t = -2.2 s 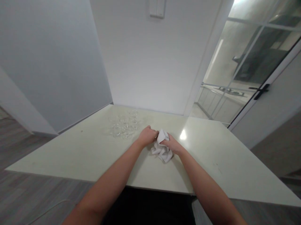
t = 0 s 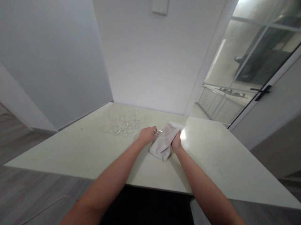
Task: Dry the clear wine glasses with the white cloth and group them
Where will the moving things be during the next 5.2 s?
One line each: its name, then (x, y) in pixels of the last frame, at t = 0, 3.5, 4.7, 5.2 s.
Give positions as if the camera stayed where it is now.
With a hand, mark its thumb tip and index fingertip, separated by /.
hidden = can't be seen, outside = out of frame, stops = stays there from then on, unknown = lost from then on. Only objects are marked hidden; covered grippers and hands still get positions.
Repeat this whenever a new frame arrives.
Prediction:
white cloth: (165, 142) hidden (160, 144) (160, 146)
left hand: (157, 132)/(155, 132) (158, 134)/(157, 128) (159, 125)/(162, 126) (162, 130)/(163, 123)

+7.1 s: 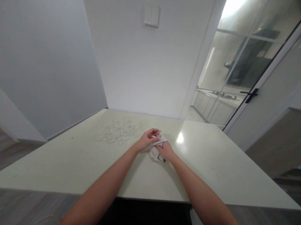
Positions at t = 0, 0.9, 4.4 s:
white cloth: (158, 149) (161, 139) (153, 147)
clear wine glass: (157, 136) (149, 126) (188, 132)
left hand: (158, 138)/(159, 131) (148, 125)/(148, 121) (184, 138)/(183, 128)
right hand: (153, 144)/(153, 139) (165, 133)/(162, 133) (152, 146)/(150, 146)

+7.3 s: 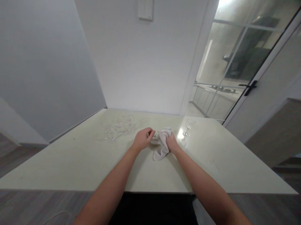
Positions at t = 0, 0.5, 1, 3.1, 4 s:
white cloth: (161, 144) (163, 146) (163, 148) hidden (163, 154)
left hand: (154, 132)/(154, 135) (154, 132)/(153, 136) (159, 137)/(156, 137) (150, 128)/(147, 135) (152, 131)/(148, 137)

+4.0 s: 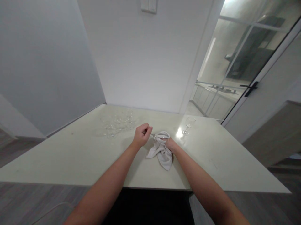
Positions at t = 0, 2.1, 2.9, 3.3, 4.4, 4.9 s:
left hand: (152, 128)/(147, 134) (157, 129)/(155, 134) (159, 132)/(160, 129) (160, 134)/(160, 127) (161, 136)/(159, 129) (159, 131)/(159, 128)

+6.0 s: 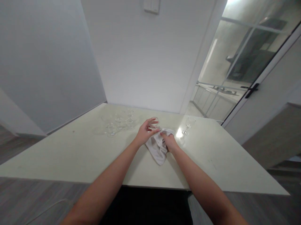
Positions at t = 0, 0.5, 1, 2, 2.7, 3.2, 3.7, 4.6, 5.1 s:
white cloth: (158, 147) (159, 146) (158, 147) hidden (161, 154) (160, 152) (159, 155) stops
clear wine glass: (155, 126) (155, 126) (155, 126) (181, 128) (185, 130) stops
clear wine glass: hidden hidden hidden hidden hidden hidden (131, 119) (133, 117) (138, 120)
left hand: (158, 131)/(155, 119) (157, 128)/(153, 119) (158, 128)/(154, 119) (187, 133)/(183, 122) unknown

